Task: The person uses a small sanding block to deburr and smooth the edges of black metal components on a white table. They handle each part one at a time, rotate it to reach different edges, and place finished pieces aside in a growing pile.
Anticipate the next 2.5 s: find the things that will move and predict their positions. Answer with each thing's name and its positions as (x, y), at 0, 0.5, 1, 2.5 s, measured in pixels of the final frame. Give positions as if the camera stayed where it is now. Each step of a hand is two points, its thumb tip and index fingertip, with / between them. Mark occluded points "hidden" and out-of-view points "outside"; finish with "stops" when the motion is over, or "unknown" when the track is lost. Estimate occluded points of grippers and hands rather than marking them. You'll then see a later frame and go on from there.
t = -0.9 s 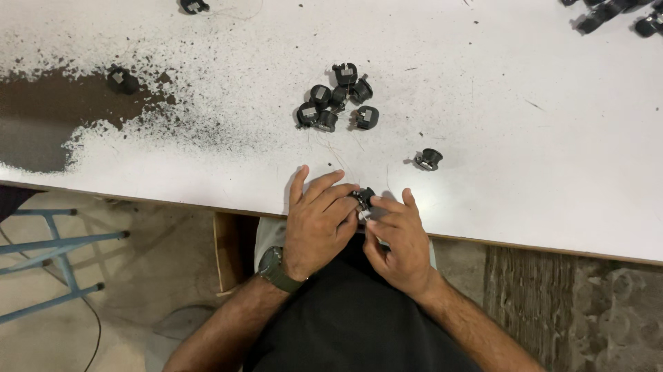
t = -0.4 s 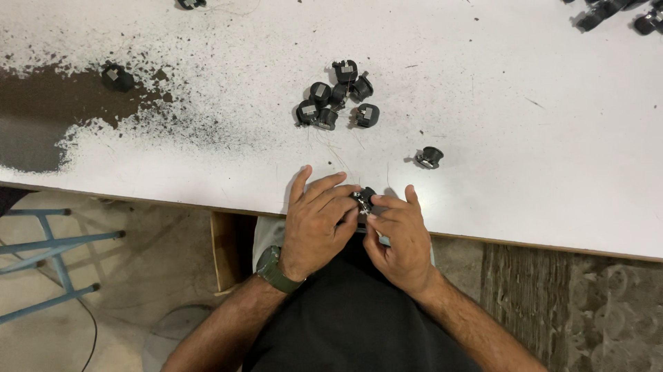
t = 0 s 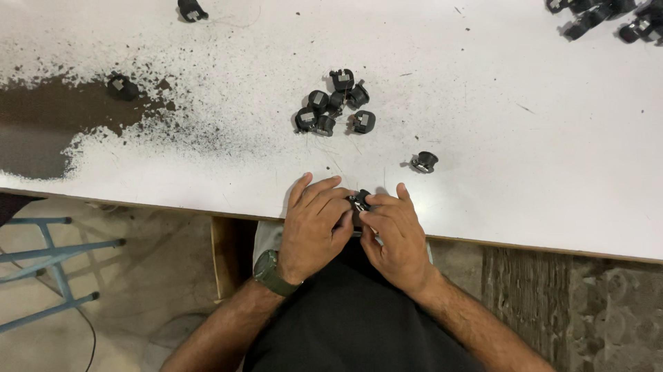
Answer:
black round metal component: (360, 200) (365, 199) (362, 202) (380, 202)
left hand: (348, 212)/(348, 208) (344, 197)/(348, 187) (344, 221)/(348, 208) (361, 208)/(362, 205)
right hand: (366, 222)/(363, 217) (362, 214)/(374, 191) (362, 218)/(373, 197) (380, 225)/(380, 219)

